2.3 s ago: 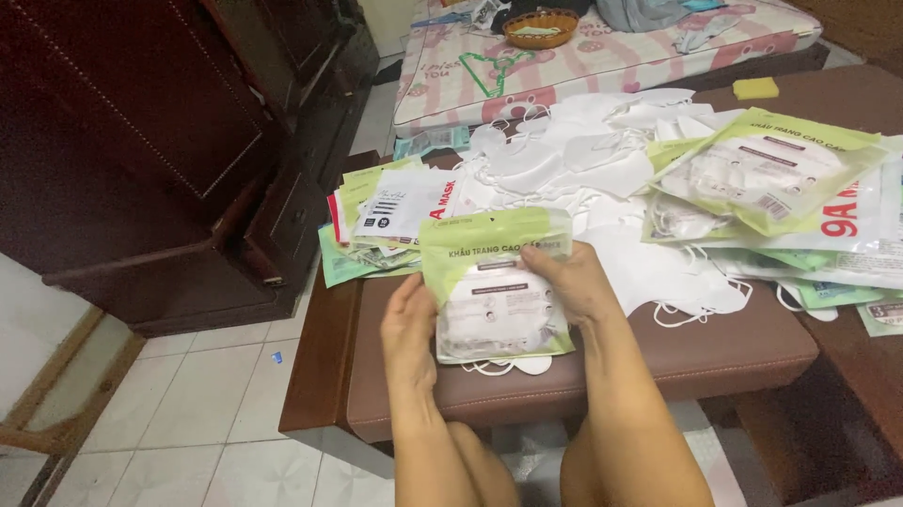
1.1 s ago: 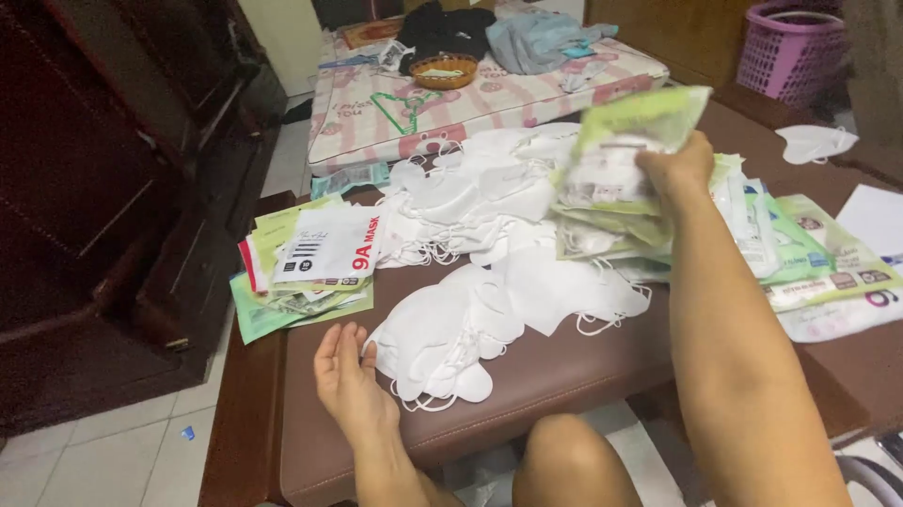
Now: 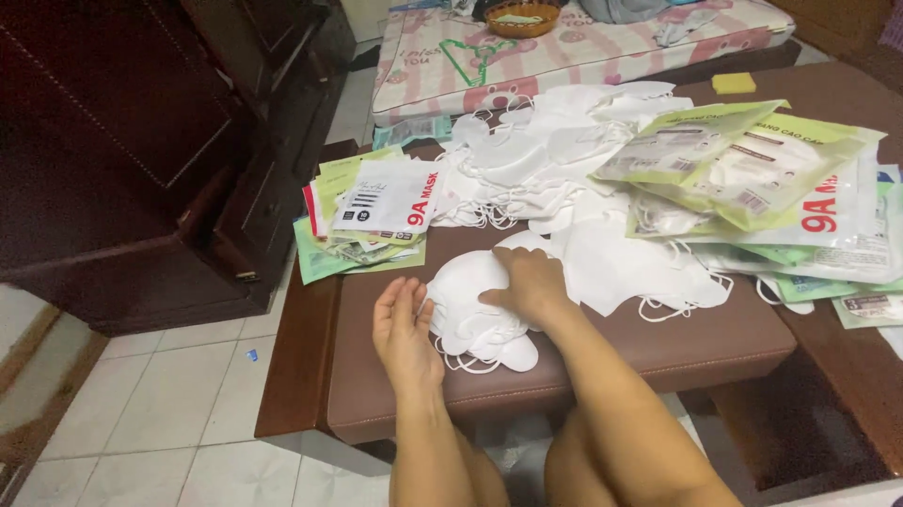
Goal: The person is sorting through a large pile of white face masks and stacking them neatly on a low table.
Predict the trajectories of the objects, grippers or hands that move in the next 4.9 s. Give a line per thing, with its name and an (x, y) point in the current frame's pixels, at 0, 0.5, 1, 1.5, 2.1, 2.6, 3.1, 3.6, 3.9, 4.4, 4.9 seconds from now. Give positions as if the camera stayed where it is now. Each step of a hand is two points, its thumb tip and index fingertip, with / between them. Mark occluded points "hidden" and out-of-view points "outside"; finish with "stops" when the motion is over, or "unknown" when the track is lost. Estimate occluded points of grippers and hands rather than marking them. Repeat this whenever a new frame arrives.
stack of white face masks: (473, 293) (459, 293) (397, 296) (409, 303) (432, 308) (404, 300) (407, 302) (433, 310) (428, 304) (415, 297) (414, 300)
white face mask: hidden hidden (479, 292) (504, 254) (441, 300) (404, 297) (407, 299) hidden hidden hidden hidden
white face mask: hidden hidden hidden hidden hidden (482, 292) (483, 286) (461, 288) (431, 299) (416, 294) hidden
white face mask: hidden hidden hidden hidden hidden hidden hidden hidden hidden (486, 293) (465, 280)
left hand: (404, 288)/(400, 279) (427, 286)/(382, 262) (383, 307)/(367, 283) (385, 296)/(388, 286) (419, 303)/(378, 277) (387, 305)/(383, 285) (388, 304)/(386, 285) (411, 288)/(416, 284) (416, 305)/(363, 282) (399, 310)/(393, 288) (408, 288)/(410, 283)
right hand: (489, 295)/(498, 251) (492, 258)/(492, 247) (491, 278)/(509, 245) (543, 224)/(543, 216) (482, 254)/(492, 243) (498, 279)/(509, 245) (504, 261)/(508, 238) (499, 245)/(500, 236) (487, 254)/(498, 240) (493, 287)/(498, 263) (488, 252)/(493, 234)

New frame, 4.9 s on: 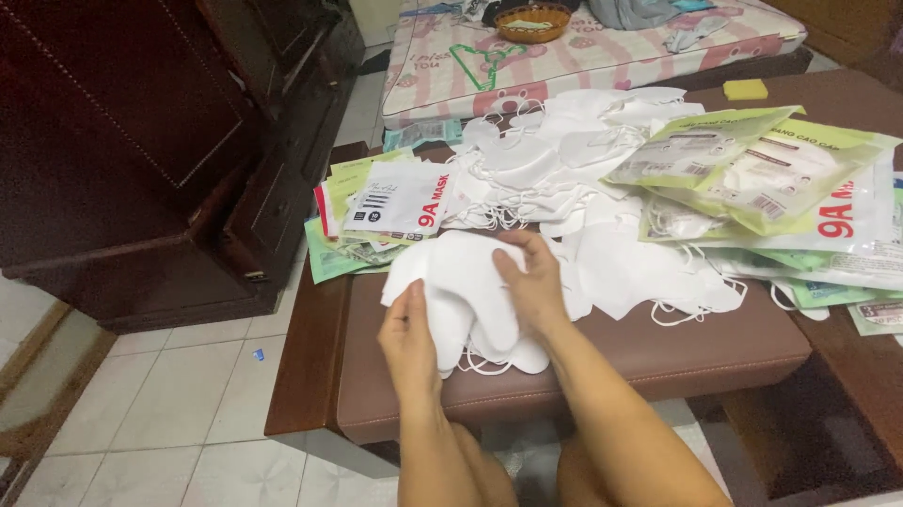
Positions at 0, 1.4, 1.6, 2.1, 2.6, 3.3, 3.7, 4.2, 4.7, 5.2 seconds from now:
stack of white face masks: (423, 300) (409, 298) (409, 301) (430, 304) (411, 300) (438, 305) (409, 299) (452, 311) (421, 295) (399, 294)
white face mask: (474, 282) (409, 295) (409, 299) hidden hidden hidden hidden hidden hidden hidden
white face mask: hidden (491, 292) (496, 264) (433, 302) (411, 298) hidden hidden hidden hidden hidden
white face mask: hidden hidden hidden (497, 303) (488, 297) (459, 303) (412, 298) hidden hidden hidden
white face mask: hidden hidden hidden hidden hidden hidden (499, 293) (456, 308) (421, 292) (399, 291)
left hand: (418, 288)/(420, 283) (393, 307)/(392, 290) (398, 303)/(395, 291) (416, 303)/(402, 294) (392, 310)/(388, 290) (423, 292)/(422, 292) (383, 291)/(387, 296) (432, 289)/(419, 286) (421, 301)/(412, 282) (395, 300)/(386, 286)
right hand: (497, 254)/(503, 236) (514, 270)/(521, 237) (529, 244)/(534, 234) (495, 267)/(502, 254) (504, 289)/(511, 264) (477, 283)/(481, 268) (521, 265)/(526, 256) (456, 292)/(469, 275) (491, 259)/(493, 248) (510, 294)/(525, 261)

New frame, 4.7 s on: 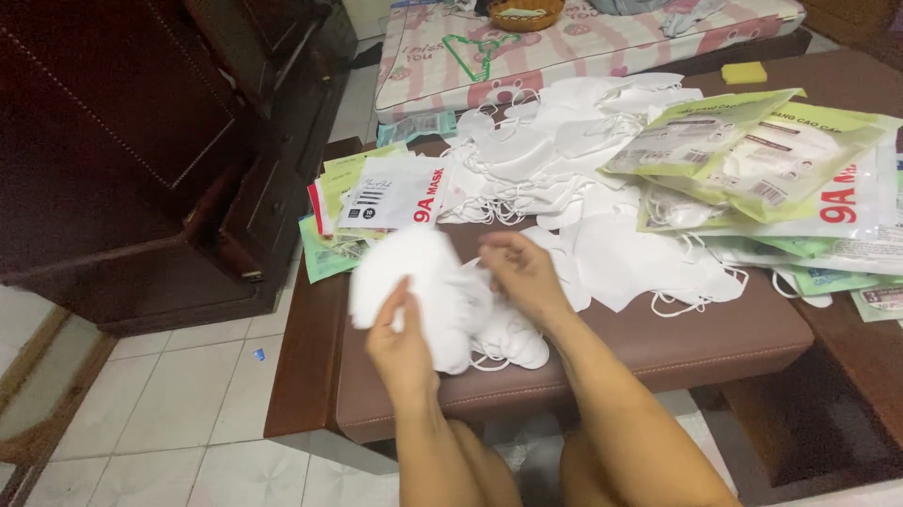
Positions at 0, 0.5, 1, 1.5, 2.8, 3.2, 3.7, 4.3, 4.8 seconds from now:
stack of white face masks: (413, 292) (391, 291) (393, 294) (396, 295) (372, 294) (373, 294) (369, 294) (411, 294) (436, 298)
white face mask: (413, 289) (391, 288) (393, 291) (396, 292) (372, 292) (373, 291) (369, 291) (411, 292) hidden
white face mask: hidden hidden hidden hidden (464, 300) (464, 300) (459, 301) (471, 270) (447, 298)
left hand: (413, 298)/(404, 279) (387, 298)/(378, 283) (403, 301)/(397, 283) (404, 297)/(399, 284) (379, 297)/(369, 284) (380, 297)/(369, 285) (378, 297)/(369, 284) (408, 286)/(417, 284) (419, 296)/(424, 287)
right hand: (484, 253)/(486, 242) (505, 288)/(519, 254) (526, 249)/(528, 243) (516, 268)/(525, 241) (480, 306)/(475, 287) (482, 321)/(483, 308) (477, 334)/(479, 317) (484, 264)/(480, 261) (478, 264)/(497, 237)

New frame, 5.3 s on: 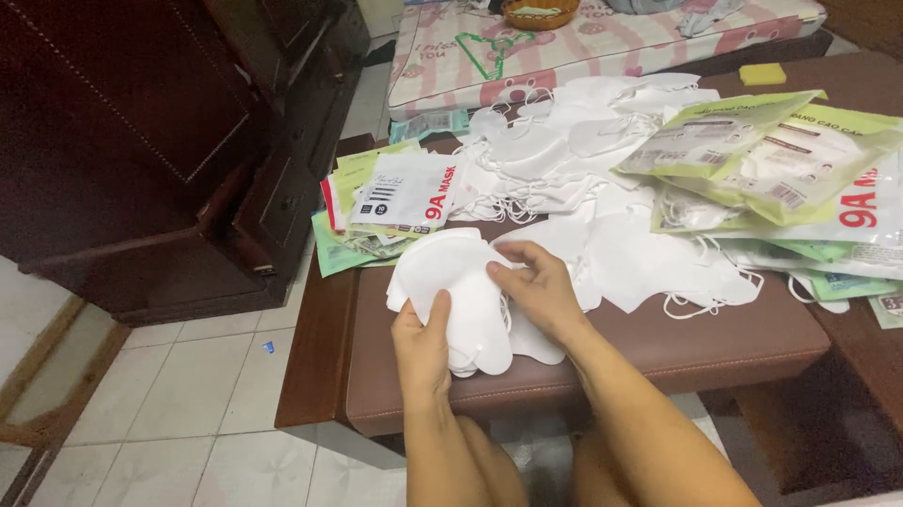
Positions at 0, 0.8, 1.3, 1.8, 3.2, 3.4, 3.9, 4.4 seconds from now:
stack of white face masks: (444, 297) (442, 286) (437, 290) (385, 290) (390, 297) (393, 295) (384, 294) (419, 291)
white face mask: (459, 293) (486, 284) (443, 287) (386, 289) hidden hidden hidden hidden
white face mask: hidden hidden hidden (474, 299) (474, 299) (472, 295) (483, 256) (429, 288)
left hand: (442, 294)/(439, 286) (462, 283)/(461, 275) (432, 293)/(404, 286) (381, 308)/(375, 287) (385, 310)/(309, 303) (391, 306)/(382, 287) (385, 306)/(379, 286) (411, 293)/(407, 285)
right hand: (489, 271)/(500, 253) (510, 257)/(502, 245) (494, 265)/(483, 264) (506, 329)/(496, 311) (487, 324)/(484, 301) (488, 339)/(488, 308) (508, 266)/(502, 259) (474, 280)/(470, 283)

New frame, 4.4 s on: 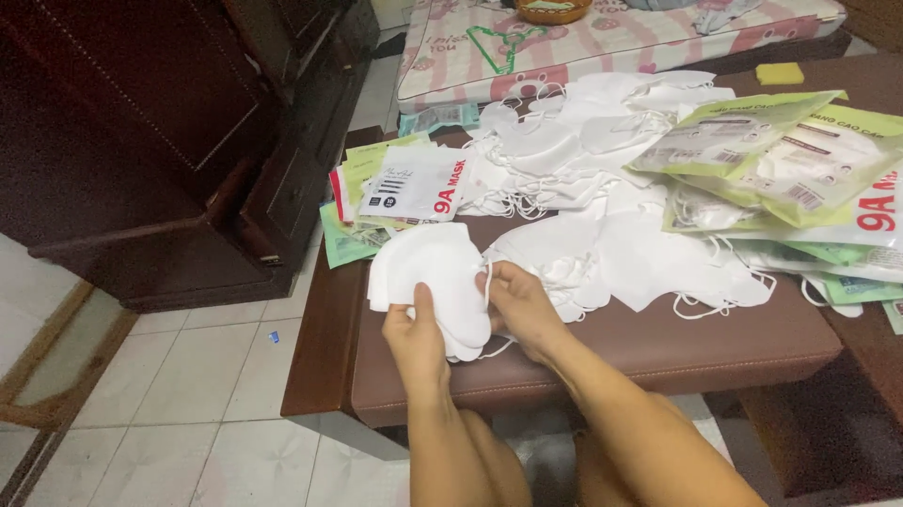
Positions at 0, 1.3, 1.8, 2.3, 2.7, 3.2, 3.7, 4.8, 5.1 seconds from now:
stack of white face masks: (427, 284) (445, 285) (416, 285) (405, 283) (386, 284) (424, 285) (445, 283) (462, 284) (463, 280)
white face mask: hidden (456, 274) (418, 283) (408, 282) (388, 283) (425, 284) hidden hidden hidden
white face mask: hidden hidden (484, 277) (477, 275) (493, 265) (528, 251) (479, 265) (469, 280) (467, 276)
left hand: (419, 286)/(415, 278) (431, 276)/(439, 271) (402, 296)/(331, 282) (394, 294)/(389, 273) (376, 298)/(368, 277) (414, 288)/(410, 270) (463, 272)/(438, 266) (458, 282)/(397, 251) (466, 290)/(464, 268)
right hand: (482, 274)/(478, 277) (495, 267)/(484, 268) (477, 333)/(475, 306) (480, 315)/(479, 305) (524, 249)/(523, 240) (523, 241)/(516, 233) (529, 238)/(492, 246) (485, 269)/(487, 265) (485, 269)/(488, 267)

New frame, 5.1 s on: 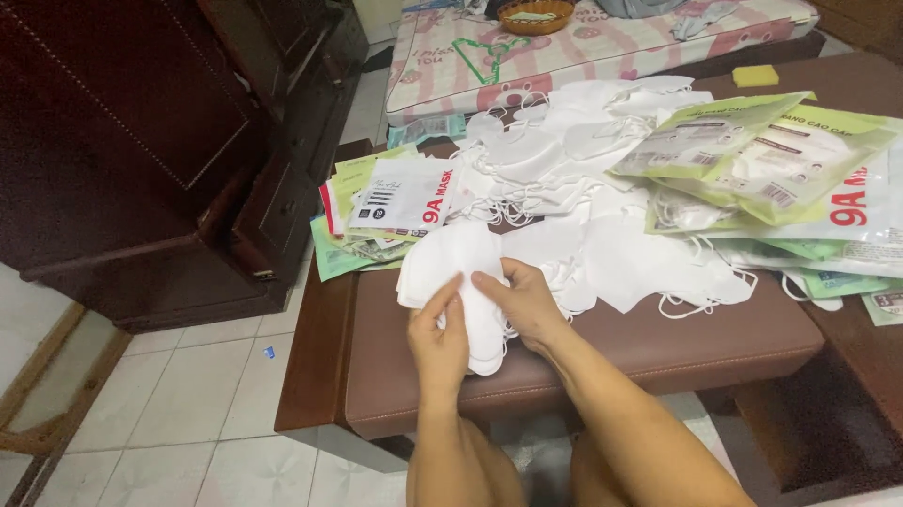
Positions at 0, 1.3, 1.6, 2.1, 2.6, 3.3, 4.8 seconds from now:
stack of white face masks: (451, 289) (453, 295) (454, 295) (431, 292) (435, 292) (444, 296) (434, 293)
white face mask: (456, 284) (462, 270) (457, 285) (432, 284) (436, 285) hidden hidden
white face mask: hidden hidden (534, 257) (516, 261) (515, 261) (465, 269) (437, 283)
left hand: (455, 298)/(452, 276) (436, 279)/(450, 280) (443, 290)/(456, 293) (422, 289)/(418, 286) (428, 288)/(423, 284) (437, 289)/(441, 288) (424, 283)/(411, 291)
right hand: (474, 276)/(477, 274) (494, 271)/(492, 265) (474, 292)/(471, 284) (530, 278)/(526, 259) (513, 270)/(515, 245) (465, 289)/(462, 280) (515, 287)/(518, 275)

